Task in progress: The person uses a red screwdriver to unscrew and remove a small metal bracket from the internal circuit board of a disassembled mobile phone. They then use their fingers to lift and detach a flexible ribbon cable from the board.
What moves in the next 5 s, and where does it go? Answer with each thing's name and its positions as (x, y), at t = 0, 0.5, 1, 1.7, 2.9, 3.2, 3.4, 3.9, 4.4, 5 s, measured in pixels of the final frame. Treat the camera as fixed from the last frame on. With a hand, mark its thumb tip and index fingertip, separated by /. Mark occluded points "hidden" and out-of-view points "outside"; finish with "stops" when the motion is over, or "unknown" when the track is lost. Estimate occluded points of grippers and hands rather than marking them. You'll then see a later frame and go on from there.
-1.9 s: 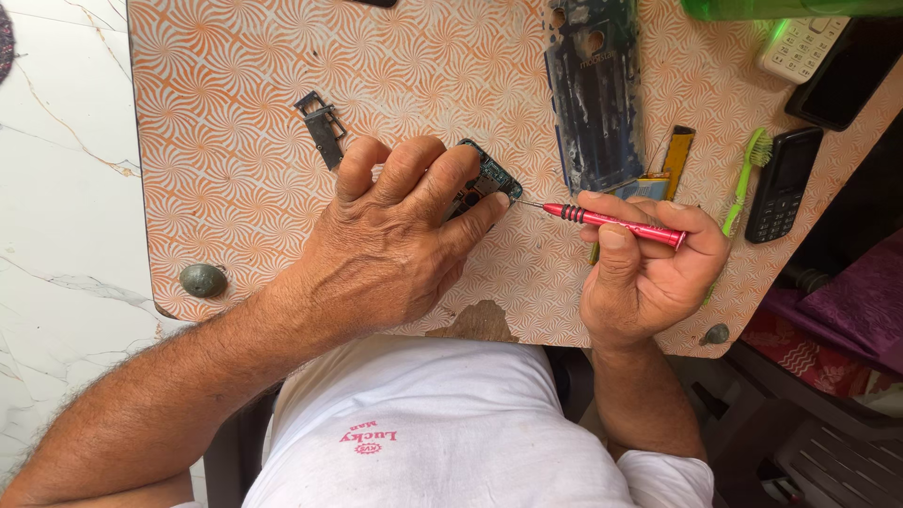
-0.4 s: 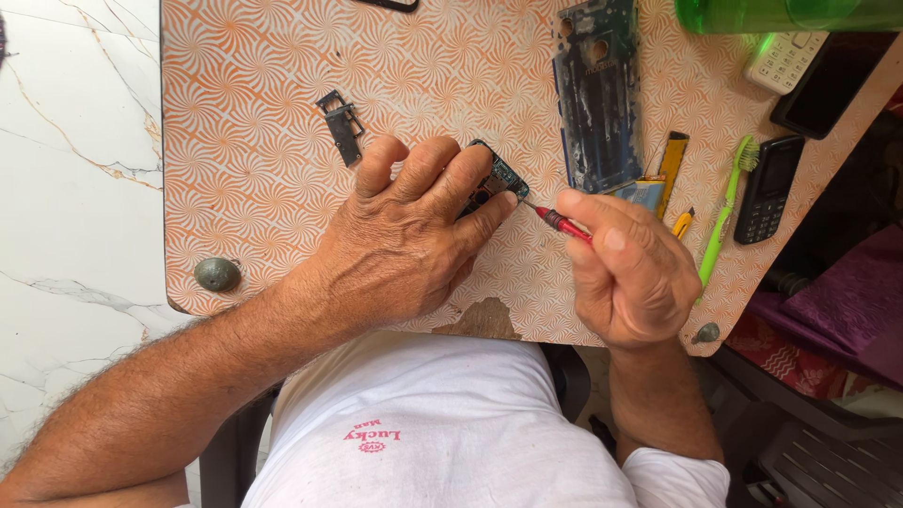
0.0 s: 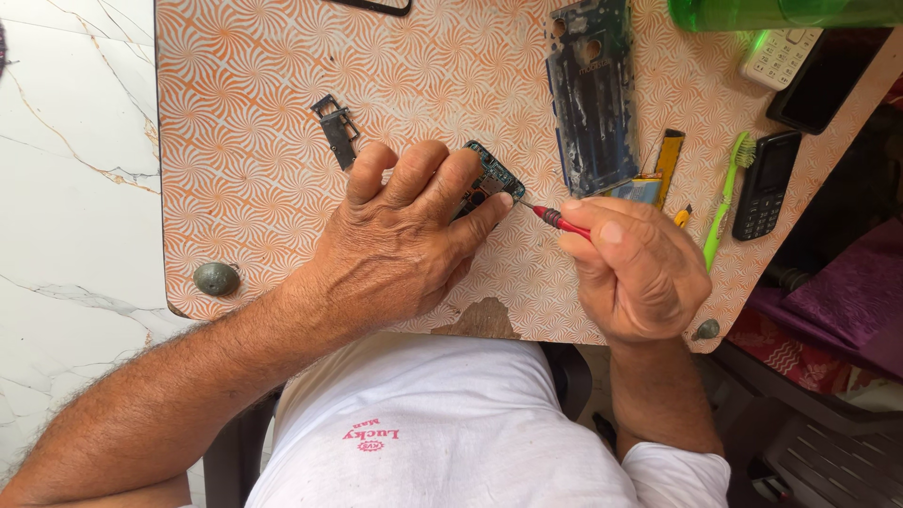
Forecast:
red precision screwdriver: (570, 226) (563, 229) (567, 224) (588, 226) (572, 219) (571, 220) (581, 217) (561, 210) (625, 233) (634, 246)
left hand: (477, 246)/(502, 190) (480, 250)/(503, 191) (482, 252)/(501, 188) (476, 254)/(503, 193) (480, 251)/(508, 186) (481, 250)/(506, 187) (480, 251)/(506, 188) (477, 250)/(505, 184) (476, 249)/(504, 187) (489, 250)/(500, 208)
right hand: (559, 237)/(604, 219) (560, 241)/(580, 232) (564, 234)/(595, 214) (565, 235)/(614, 200) (565, 218)/(602, 196) (562, 218)/(595, 208) (573, 214)/(591, 184) (560, 212)/(584, 191) (622, 236)/(689, 208) (631, 251)/(721, 217)

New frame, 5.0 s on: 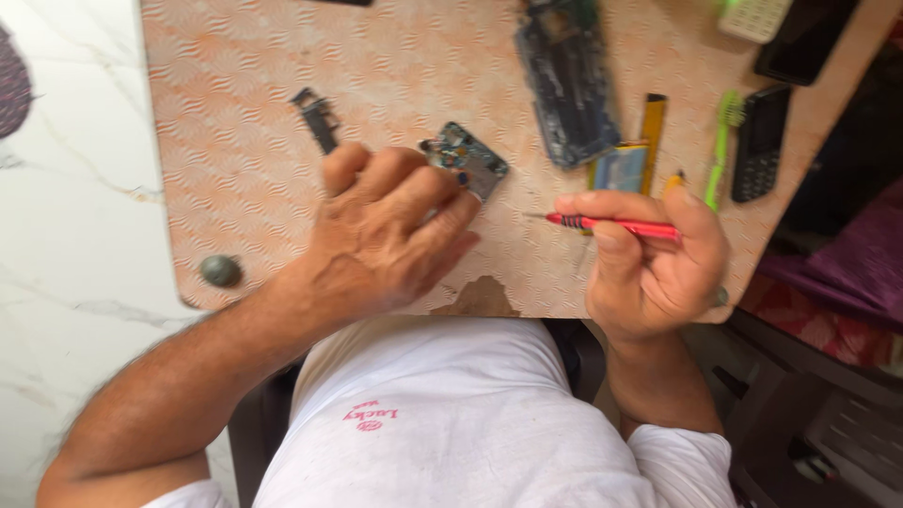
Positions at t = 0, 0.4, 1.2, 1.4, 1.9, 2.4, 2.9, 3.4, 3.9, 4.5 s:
red precision screwdriver: (607, 224) (545, 250) (560, 253) (562, 259) (555, 253) (552, 243) (555, 237) (521, 179) (507, 160) (488, 149)
left hand: (473, 242)/(476, 200) (460, 239)/(467, 216) (462, 251)/(464, 242) (463, 247)/(460, 245) (463, 248)/(456, 243) (466, 243)/(451, 237) (458, 249)/(445, 218) (440, 237)/(434, 186) (441, 254)/(433, 169) (437, 251)/(425, 164)
right hand: (607, 230)/(683, 187) (548, 257)/(609, 214) (562, 269)/(628, 209) (569, 276)/(646, 221) (566, 274)/(645, 216) (562, 263)/(632, 204) (573, 255)/(644, 198) (530, 200)/(590, 138) (522, 183)/(576, 111) (502, 175)/(544, 100)

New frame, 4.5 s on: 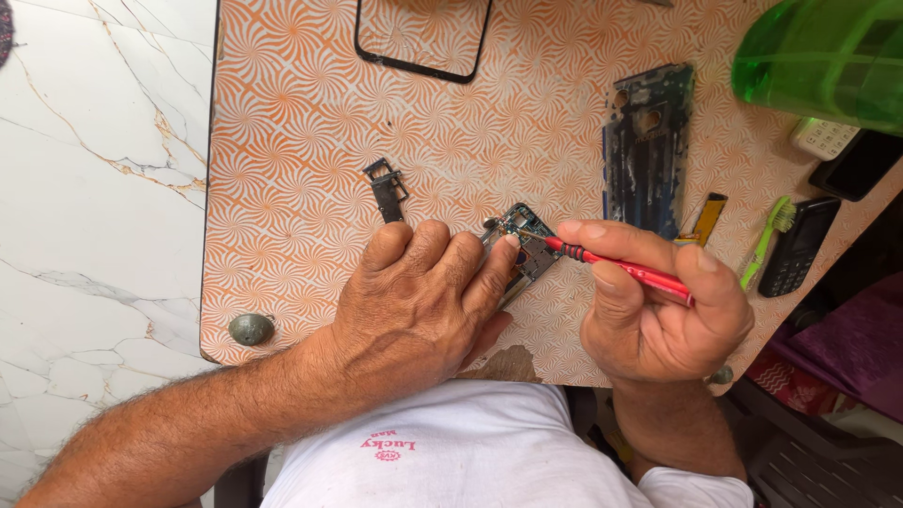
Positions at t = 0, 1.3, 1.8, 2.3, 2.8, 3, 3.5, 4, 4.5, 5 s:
red precision screwdriver: (607, 264) (572, 259) (561, 260) (563, 263) (557, 262) (576, 269) (576, 260) (579, 260) (613, 313) (589, 333)
left hand: (500, 324)/(509, 240) (491, 330)/(496, 237) (491, 330)/(494, 239) (486, 331)/(492, 237) (486, 333)/(492, 237) (486, 334)/(492, 237) (489, 334)/(492, 237) (487, 335)/(494, 239) (487, 290)/(471, 261) (498, 296)/(483, 267)
right hand: (606, 283)/(701, 252) (577, 271)/(658, 239) (551, 269)/(618, 252) (555, 272)/(615, 260) (539, 267)/(602, 261) (563, 275)/(644, 260) (565, 270)/(656, 253) (572, 273)/(664, 257) (604, 325)/(722, 321) (576, 340)/(675, 332)

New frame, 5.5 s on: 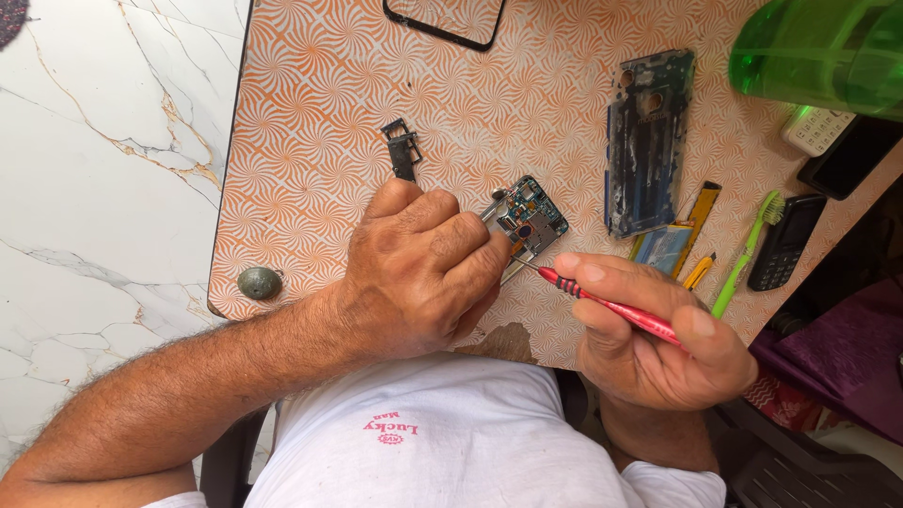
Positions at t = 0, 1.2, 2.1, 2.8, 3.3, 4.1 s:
red precision screwdriver: (600, 301) (633, 277) (604, 230) (585, 219) (597, 227) (608, 226)
left hand: (498, 267)/(500, 243) (504, 291)/(511, 265) (492, 274)/(506, 207) (485, 261)/(497, 196) (485, 261)/(491, 204) (491, 272)/(500, 206)
right hand: (588, 308)/(685, 297) (637, 290)/(729, 251) (589, 242)/(686, 216) (573, 233)/(663, 206) (589, 241)/(690, 218) (600, 239)/(701, 214)

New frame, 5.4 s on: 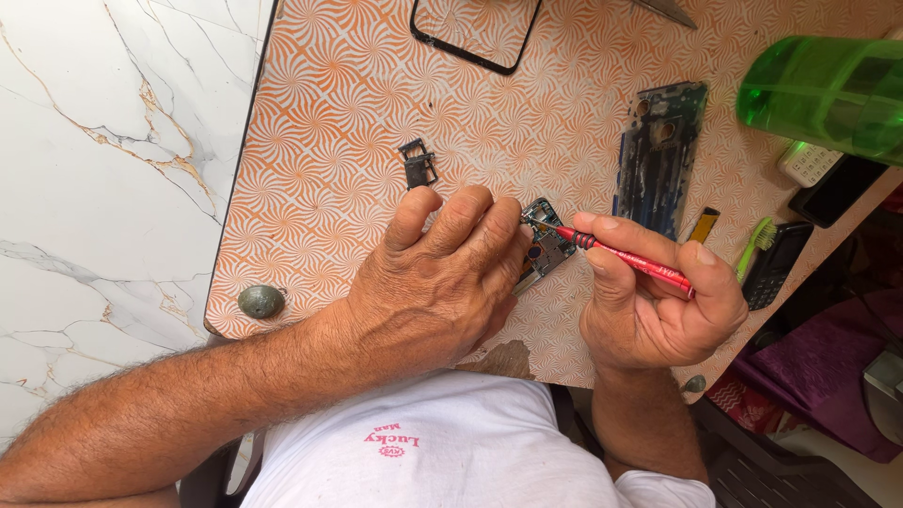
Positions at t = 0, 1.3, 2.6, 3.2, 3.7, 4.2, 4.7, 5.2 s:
right hand: (604, 262)/(699, 245) (589, 265)/(681, 258) (583, 262)/(670, 257) (586, 268)/(674, 262) (588, 266)/(673, 259) (588, 267)/(678, 260) stops

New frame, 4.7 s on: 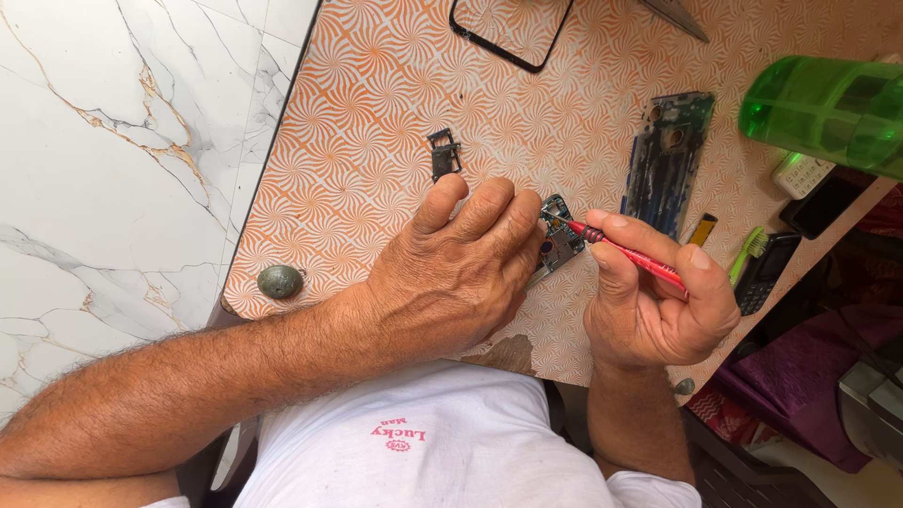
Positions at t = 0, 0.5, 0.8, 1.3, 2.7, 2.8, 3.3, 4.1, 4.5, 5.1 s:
red precision screwdriver: (618, 247) (618, 247) (618, 248) (615, 248) (617, 256) (617, 255) (622, 252) (679, 296) (675, 302) (685, 309)
left hand: (522, 279)/(530, 228) (520, 280)/(530, 226) (521, 280)/(531, 226) (517, 278)/(528, 226) (508, 294)/(533, 226) (509, 292)/(534, 226) (508, 291)/(533, 225) (559, 291)/(574, 267) (594, 315)/(603, 306) (592, 313)/(608, 305)
right hand: (604, 256)/(697, 246) (608, 257)/(697, 250) (604, 256)/(697, 250) (603, 259)/(693, 251) (621, 267)/(684, 245) (619, 266)/(682, 244) (625, 264)/(684, 237) (722, 305)/(773, 279) (718, 314)/(760, 282) (703, 315)/(768, 282)

